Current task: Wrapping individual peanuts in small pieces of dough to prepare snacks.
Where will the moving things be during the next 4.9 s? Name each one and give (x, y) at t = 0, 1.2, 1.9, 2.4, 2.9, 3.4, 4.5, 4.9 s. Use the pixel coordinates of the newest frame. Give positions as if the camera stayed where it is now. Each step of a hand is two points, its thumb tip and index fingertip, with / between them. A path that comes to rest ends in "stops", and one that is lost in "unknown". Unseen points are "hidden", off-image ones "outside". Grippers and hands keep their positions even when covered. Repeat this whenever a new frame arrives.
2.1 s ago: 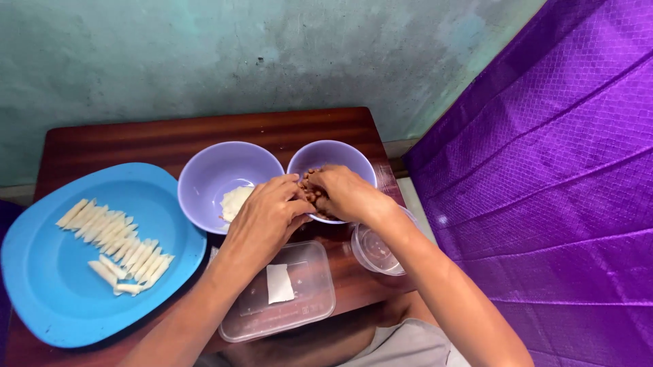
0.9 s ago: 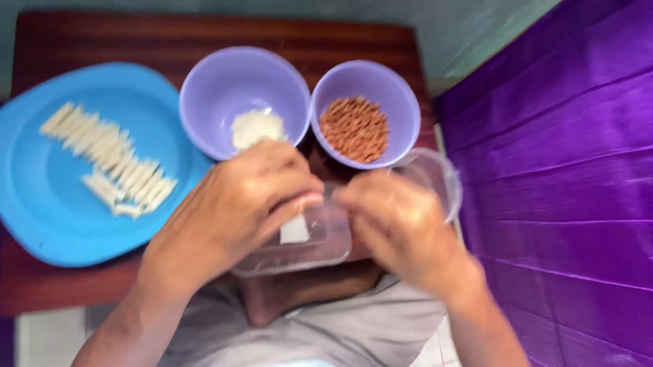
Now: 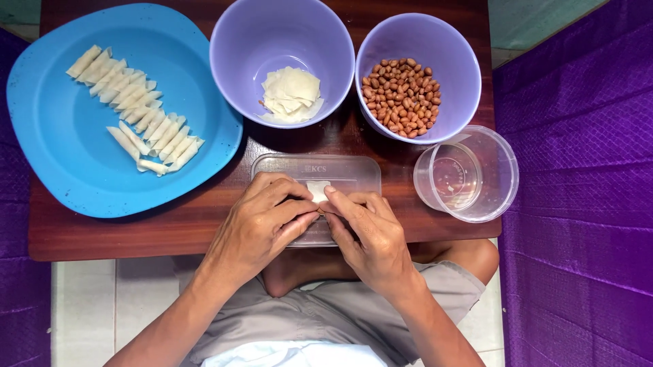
small white dough wrapper: (318, 192) (326, 192) (333, 195) (337, 195) (335, 192) (337, 193) (374, 211) (415, 208)
left hand: (312, 214)/(315, 213) (316, 211)/(318, 209) (318, 212)/(318, 208) (319, 207)/(313, 208) (322, 204)/(316, 204) (325, 200)/(323, 198) (371, 221)/(382, 212) (412, 215)/(412, 225)
right hand: (328, 212)/(323, 185) (325, 208)/(325, 207) (328, 211)/(329, 208) (331, 207)/(334, 205) (334, 203)/(335, 198) (333, 203)/(335, 199) (390, 234)/(394, 215) (493, 198)/(460, 199)

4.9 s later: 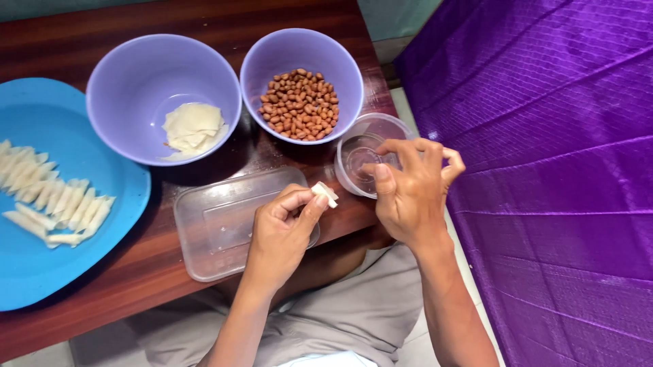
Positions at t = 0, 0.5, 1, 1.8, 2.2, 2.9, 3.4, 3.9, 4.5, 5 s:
small white dough wrapper: (325, 194) (331, 194) (329, 199) (332, 205) (321, 202) (309, 203) (263, 208) (59, 241) (6, 252) (11, 247)
left hand: (325, 201)/(331, 211) (328, 201)/(334, 212) (332, 204)/(336, 219) (329, 216)/(332, 216) (323, 217)/(327, 207) (313, 220)/(315, 208) (256, 230)/(257, 220) outside/(4, 272) outside outside
right hand: (379, 164)/(366, 174) (400, 201)/(354, 186) (360, 223)/(332, 198) (348, 221)/(352, 186) (334, 228)/(351, 198) (322, 232)/(341, 203) (264, 244)/(273, 212) (50, 266)/outside outside outside

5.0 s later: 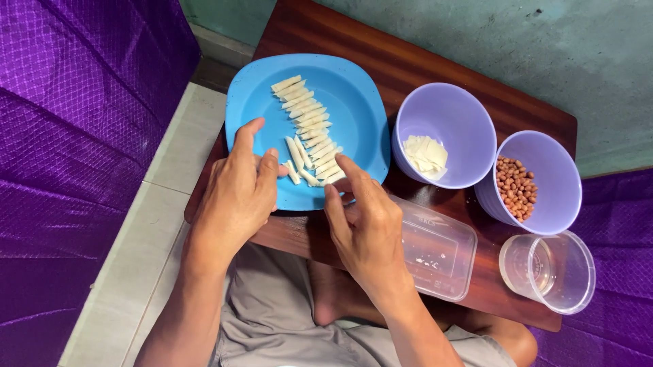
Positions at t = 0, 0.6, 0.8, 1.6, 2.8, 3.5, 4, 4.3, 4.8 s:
small white dough wrapper: hidden hidden hidden (483, 175) (485, 216) (483, 231) (482, 231) (501, 243) (442, 262)
left hand: (270, 156)/(259, 123) (442, 114)/(457, 83) (454, 116)/(476, 93) (485, 168)/(486, 168) (494, 208)/(475, 207) (524, 209)/(470, 220) (522, 218)/(463, 229) (453, 237)/(433, 258) (423, 258)/(418, 278)
right hand: (328, 191)/(338, 159) (473, 174)/(464, 159) (443, 176)/(437, 163) (487, 188)/(513, 150) (488, 217)/(521, 205) (503, 217)/(518, 199) (512, 215)/(530, 200) (541, 232)/(557, 215) (467, 256)/(470, 231)

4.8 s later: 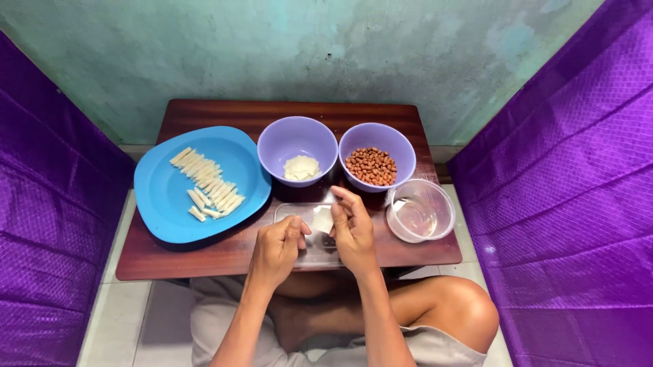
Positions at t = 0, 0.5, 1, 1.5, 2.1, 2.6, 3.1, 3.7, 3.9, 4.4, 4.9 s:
small white dough wrapper: (322, 218) (316, 218) (320, 214) (317, 221) (321, 231) (321, 234) (318, 241) (315, 229) (316, 231) (320, 236) (320, 236)
left hand: (296, 218)/(308, 238) (308, 222)/(311, 231) (293, 214)/(297, 225) (304, 228)/(308, 216) (312, 228)/(312, 226) (315, 230)/(316, 227) (303, 237)/(311, 230) (305, 231)/(311, 225) (305, 231)/(311, 227) (340, 194)/(347, 175) (354, 176)/(358, 177)
right hand: (336, 205)/(333, 188) (324, 220)/(324, 195) (334, 211)/(344, 190) (333, 228)/(333, 199) (336, 232)/(342, 201) (331, 235)/(343, 206) (339, 224)/(343, 201) (329, 228)/(330, 204) (331, 227)/(330, 205) (378, 168)/(372, 155) (373, 168)/(372, 159)

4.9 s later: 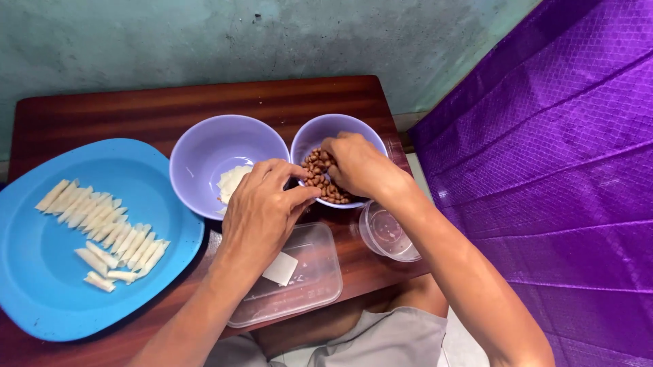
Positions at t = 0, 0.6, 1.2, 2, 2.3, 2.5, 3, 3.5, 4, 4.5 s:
left hand: (310, 196)/(316, 196) (310, 195)/(319, 195) (311, 196)/(316, 190) (310, 199)/(316, 191) (309, 201)/(318, 192) (309, 199)/(319, 190) (312, 198)/(318, 189) (312, 199)/(320, 190) (309, 199)/(319, 191) (298, 240)/(297, 234)
right hand: (332, 170)/(329, 158) (355, 173)/(354, 173) (350, 170)/(351, 169) (360, 152)/(355, 144) (346, 156)/(345, 153) (339, 157)/(345, 154) (347, 158)/(345, 157) (343, 179)/(337, 170) (351, 178)/(345, 168) (309, 279)/(305, 268)

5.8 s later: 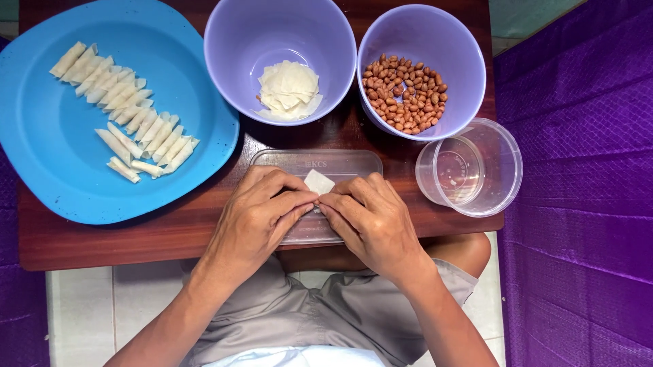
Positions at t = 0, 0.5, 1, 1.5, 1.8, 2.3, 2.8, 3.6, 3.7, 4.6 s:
left hand: (309, 210)/(315, 196) (314, 202)/(315, 186) (384, 134)/(399, 111) (360, 157)/(388, 129) (366, 158)/(394, 131) stops
right hand: (325, 207)/(322, 198) (338, 204)/(339, 192) (398, 118)/(387, 78) (447, 83)/(439, 65) (423, 92)/(424, 91) (424, 98)/(407, 87) (407, 108)/(400, 106) (430, 107)/(420, 109) (434, 112)/(434, 117) (405, 116)/(400, 117)

